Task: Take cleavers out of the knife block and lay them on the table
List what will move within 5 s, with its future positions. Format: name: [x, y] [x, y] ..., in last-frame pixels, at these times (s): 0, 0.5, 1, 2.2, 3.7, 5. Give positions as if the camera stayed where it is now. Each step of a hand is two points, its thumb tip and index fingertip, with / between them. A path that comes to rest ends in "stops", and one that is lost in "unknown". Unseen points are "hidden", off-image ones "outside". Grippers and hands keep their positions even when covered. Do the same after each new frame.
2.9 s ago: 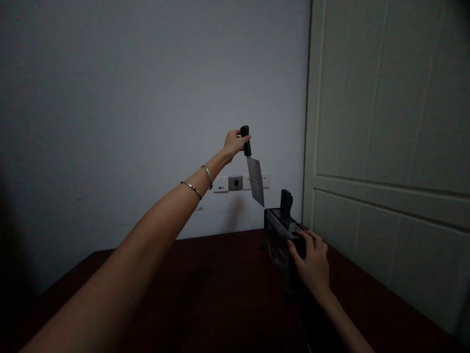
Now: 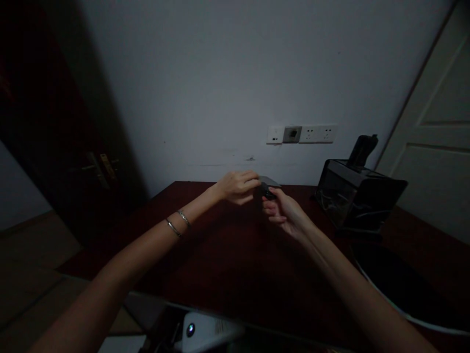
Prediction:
long cleaver with black handle: [267, 186] [265, 180] [253, 188] [239, 221] stops
left hand: [253, 192]/[259, 188] [267, 196]/[254, 207] [258, 209]/[246, 217] [240, 239]/[229, 241] [242, 240]/[226, 243] unknown
right hand: [268, 190]/[266, 198] [253, 209]/[250, 216] [246, 221]/[243, 230] [286, 226]/[283, 241] [286, 228]/[284, 241] [283, 231]/[285, 241]

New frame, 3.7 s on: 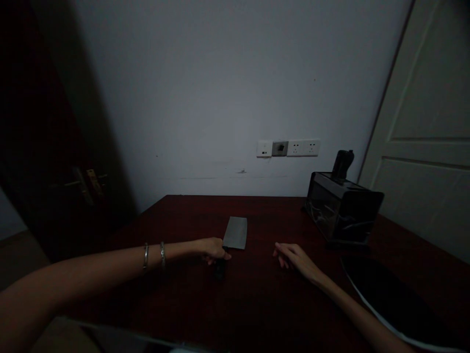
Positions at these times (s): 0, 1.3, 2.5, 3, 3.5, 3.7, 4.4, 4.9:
black-handled cleaver with hole in blade: [340, 165] [340, 165] [340, 165] [339, 164] [339, 163] [338, 163] [339, 159] [342, 150]
right hand: [276, 243]/[275, 258] [273, 247]/[275, 258] [338, 128]/[341, 126] unknown

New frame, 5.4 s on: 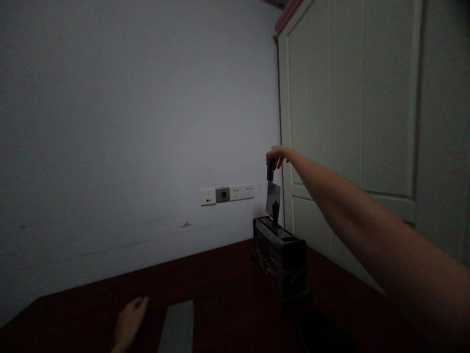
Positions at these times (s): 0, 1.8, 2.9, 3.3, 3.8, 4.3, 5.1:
black-handled cleaver with hole in blade: [272, 191] [210, 299] [219, 295] [219, 340] outside outside [216, 352]
right hand: [267, 166]/[270, 167] [216, 301]/[215, 298] outside outside outside outside outside

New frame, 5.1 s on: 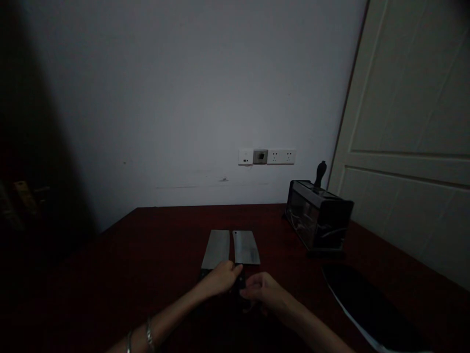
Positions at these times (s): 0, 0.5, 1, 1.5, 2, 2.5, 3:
left hand: [241, 264]/[237, 278] [238, 267]/[235, 274] [239, 268]/[235, 277] [240, 271]/[236, 277] [240, 239]/[233, 244] [212, 216]/[211, 223] [202, 217]/[203, 225]
right hand: [241, 293]/[246, 286] [238, 293]/[242, 291] [241, 299]/[245, 296] [241, 298]/[246, 297] [240, 295]/[252, 306] [290, 231]/[293, 237] [322, 164]/[327, 157]

